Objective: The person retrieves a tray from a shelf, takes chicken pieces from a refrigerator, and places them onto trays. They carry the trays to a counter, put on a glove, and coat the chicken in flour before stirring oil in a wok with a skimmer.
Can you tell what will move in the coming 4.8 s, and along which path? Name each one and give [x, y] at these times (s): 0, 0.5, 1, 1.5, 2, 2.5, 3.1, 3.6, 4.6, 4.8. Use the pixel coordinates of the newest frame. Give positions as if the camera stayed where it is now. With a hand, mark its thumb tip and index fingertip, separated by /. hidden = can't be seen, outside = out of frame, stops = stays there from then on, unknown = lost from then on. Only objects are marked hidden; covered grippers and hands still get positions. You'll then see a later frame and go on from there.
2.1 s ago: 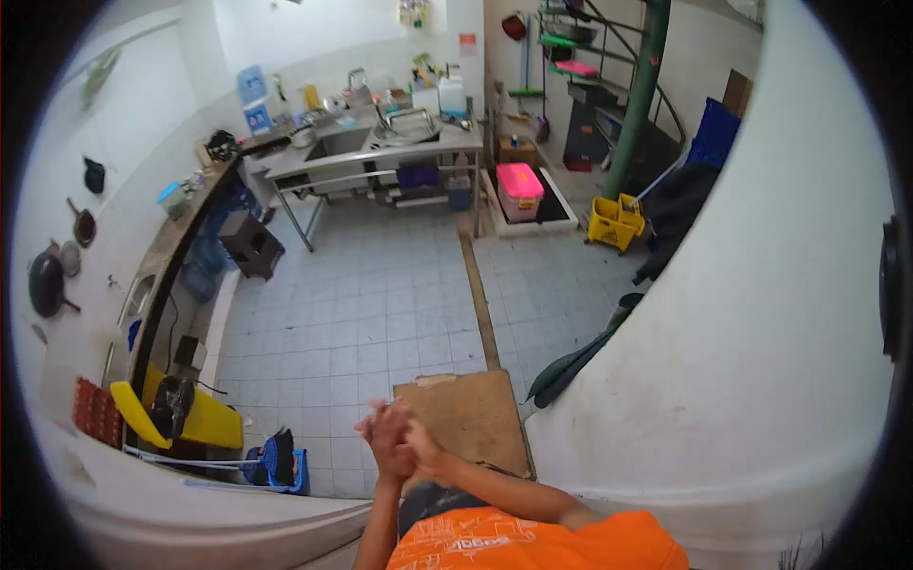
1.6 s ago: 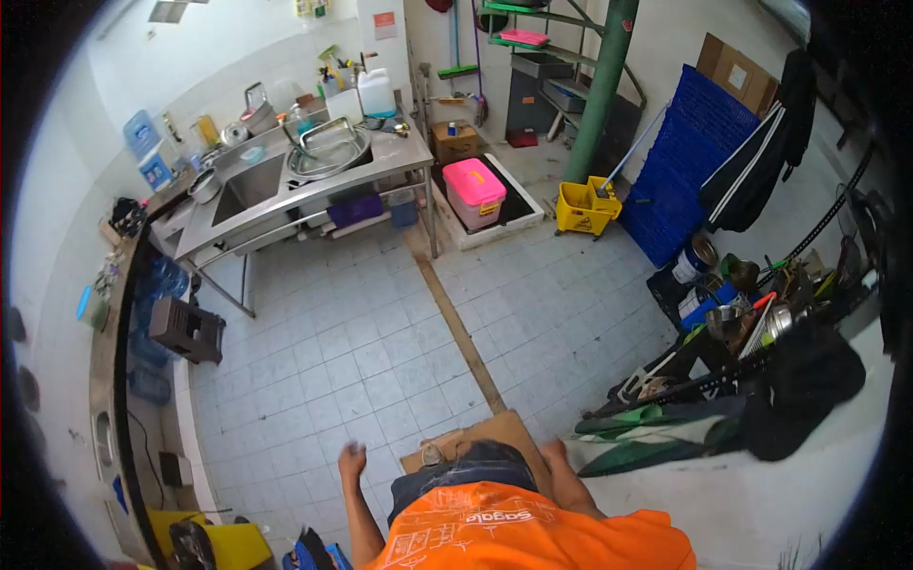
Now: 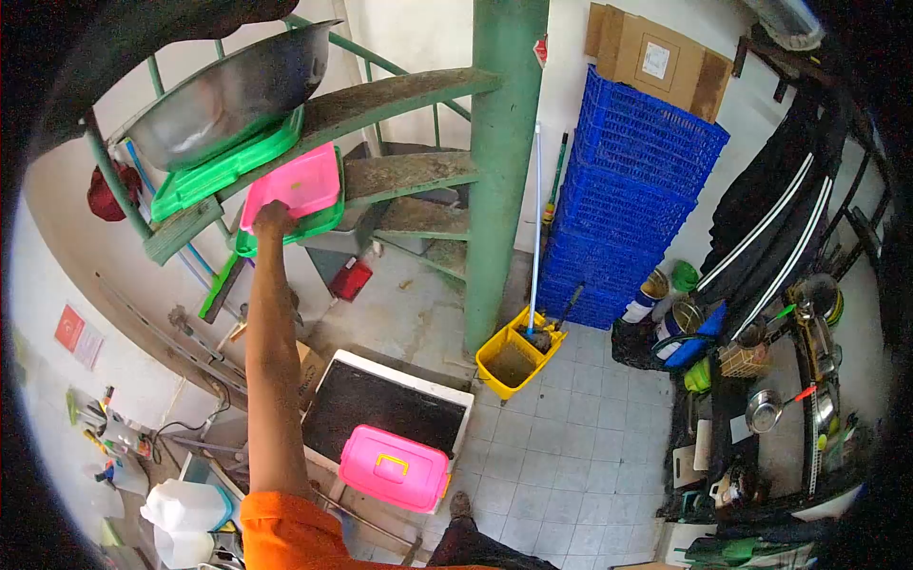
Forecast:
pink plastic tray: hidden [287, 189] [626, 471] outside hidden hidden hidden hidden hidden hidden

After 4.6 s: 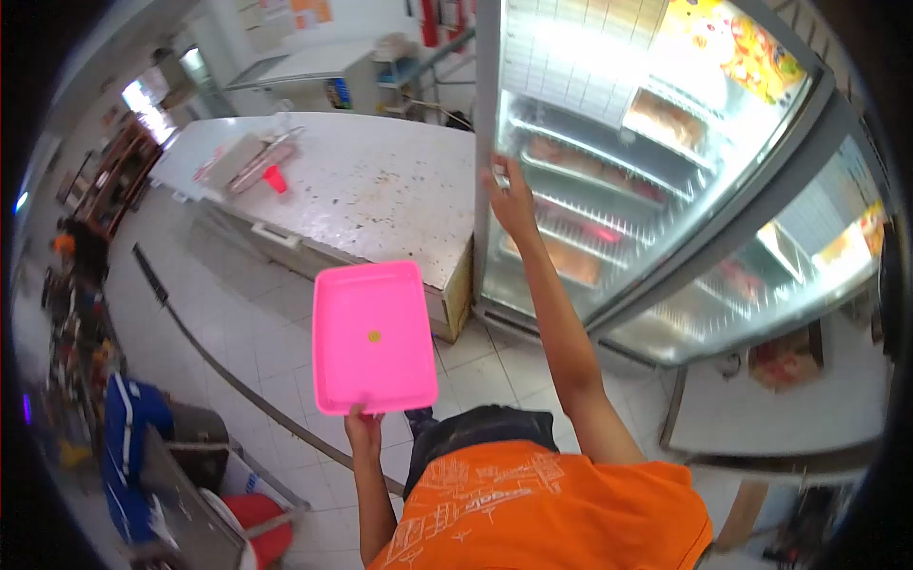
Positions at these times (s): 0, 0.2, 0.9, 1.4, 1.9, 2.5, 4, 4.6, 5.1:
pink plastic tray: [374, 338] [352, 284] [398, 205] [406, 204] stops
glass fridge door with paper chart: [613, 157] [591, 176] [657, 326] [696, 364] [727, 373] [716, 381] [627, 387] [614, 359] [579, 324]
left hand: [361, 398]/[363, 388] [330, 331]/[333, 323] [360, 234]/[366, 237] [357, 282]/[362, 283] [439, 284]/[442, 283] [416, 346]/[416, 350] [454, 277]/[458, 266] [453, 277]/[456, 264] [453, 275]/[451, 261]
right hand: [488, 172]/[497, 157] [470, 148]/[491, 134] [564, 426]/[592, 409] [667, 513]/[686, 498] [576, 459]/[585, 468] [601, 452]/[610, 462] [597, 459]/[604, 459] [554, 452]/[564, 447] [503, 423]/[528, 412]

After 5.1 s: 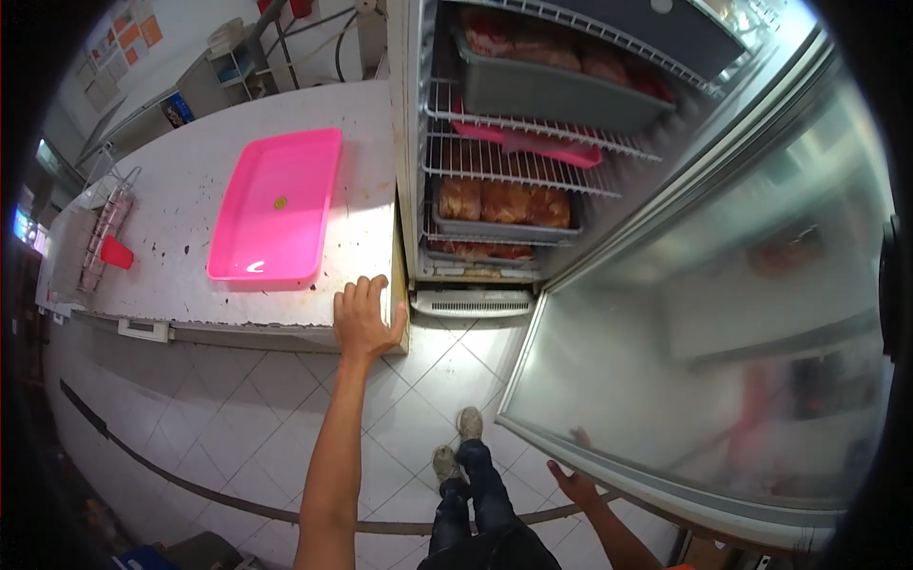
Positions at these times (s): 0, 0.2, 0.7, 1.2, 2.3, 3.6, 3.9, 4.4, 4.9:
glass fridge door with paper chart: [706, 342] [731, 326] [742, 44] [749, 58] stops
glass fridge door: hidden hidden [787, 180] [787, 180] [813, 264] [826, 248] stops
white tub of red packets: hidden hidden hidden hidden [726, 208] [704, 210] [711, 200] [697, 210] [702, 216]
left hand: [397, 301]/[385, 280] [395, 300]/[379, 282] [385, 280]/[371, 278] [397, 279]/[382, 269] [537, 462]/[533, 453] [589, 458]/[582, 462] [656, 377]/[647, 375] [618, 444]/[612, 450] [630, 406]/[623, 408]
right hand: [549, 462]/[572, 433] [515, 457]/[531, 436] [455, 447]/[457, 410] [606, 350]/[600, 344] [751, 331]/[744, 317] [706, 207]/[694, 199] [710, 193]/[706, 182] [695, 218]/[694, 217] [670, 197]/[679, 184]

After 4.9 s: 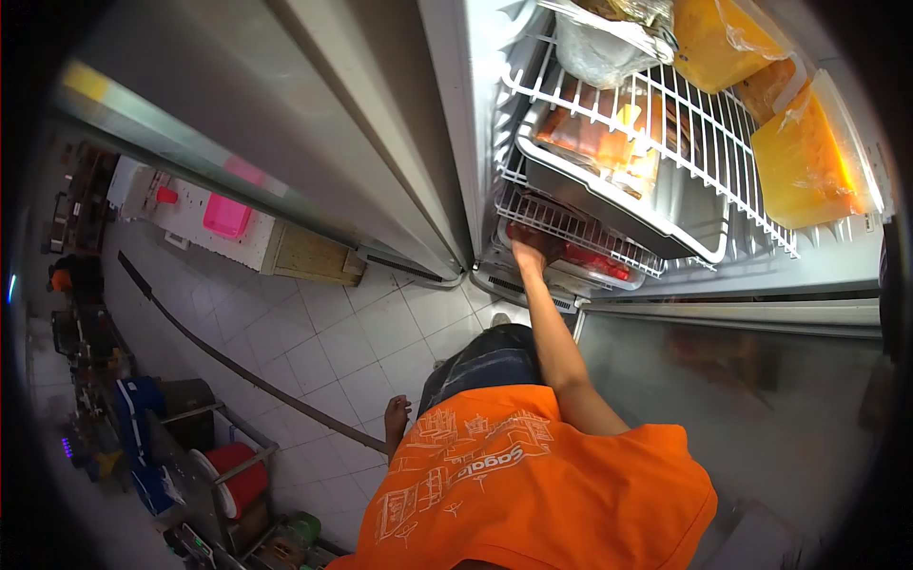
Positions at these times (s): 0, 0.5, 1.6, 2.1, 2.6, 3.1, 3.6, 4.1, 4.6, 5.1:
red packet of chicken: [531, 239] [535, 236] [527, 253] [526, 270] [499, 294] [295, 303] [229, 211] [220, 199] stops
left hand: [402, 394]/[404, 393] [407, 437]/[408, 436] [412, 431]/[412, 429] [384, 395]/[388, 395] [331, 366]/[333, 365] [305, 392]/[308, 394] [315, 426]/[320, 428] [296, 363]/[300, 364] [319, 364]/[322, 363] [332, 400]/[334, 398]
right hand: [515, 227]/[552, 214] [520, 214]/[560, 211] [515, 257]/[545, 257] [533, 275]/[528, 270] [485, 313]/[496, 299] [288, 323]/[299, 287] [226, 189]/[234, 187] [452, 294]/[452, 290] [565, 247]/[594, 233] [561, 242]/[592, 233]

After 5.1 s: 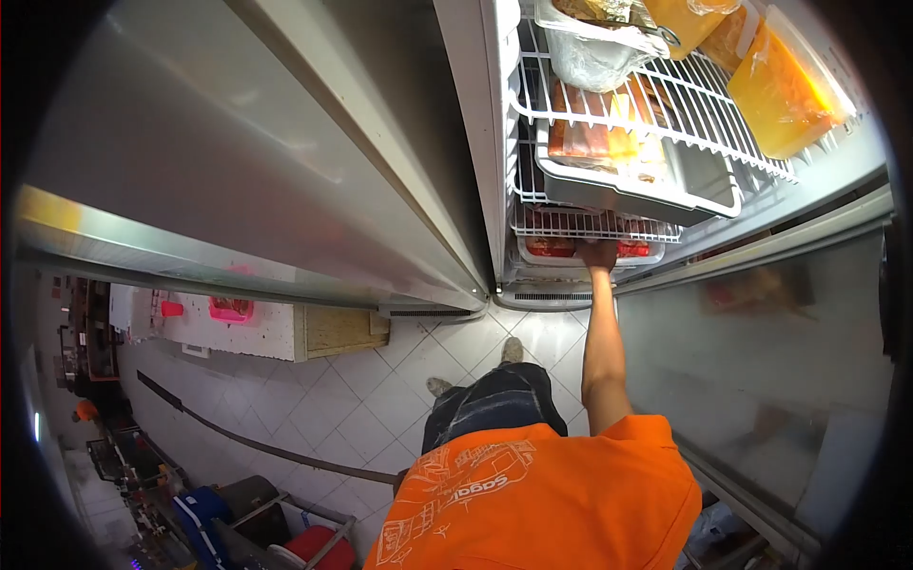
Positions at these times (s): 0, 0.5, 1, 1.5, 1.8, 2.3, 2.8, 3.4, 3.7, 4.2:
red packet of chicken: [559, 247] [571, 258] [504, 353] [272, 331] [246, 255] [244, 247] hidden hidden hidden hidden
metal tray of plastic-covered chicken: hidden hidden hidden hidden hidden hidden [568, 198] [567, 198] [565, 196] [584, 213]
left hand: [405, 459]/[406, 457] [396, 437]/[399, 437] [368, 443]/[371, 441] [332, 470]/[333, 464] [336, 473]/[341, 470] [333, 433]/[338, 431] [397, 387]/[400, 383] [409, 446]/[406, 445] [416, 444]/[417, 444] [415, 437]/[417, 435]
right hand: [576, 238]/[601, 218] [554, 281]/[584, 259] [491, 393]/[494, 361] [233, 356]/[233, 338] [221, 291]/[226, 275] [551, 421]/[554, 417] [638, 389]/[637, 382] [591, 170]/[603, 161] [587, 168]/[603, 157] [591, 222]/[599, 214]

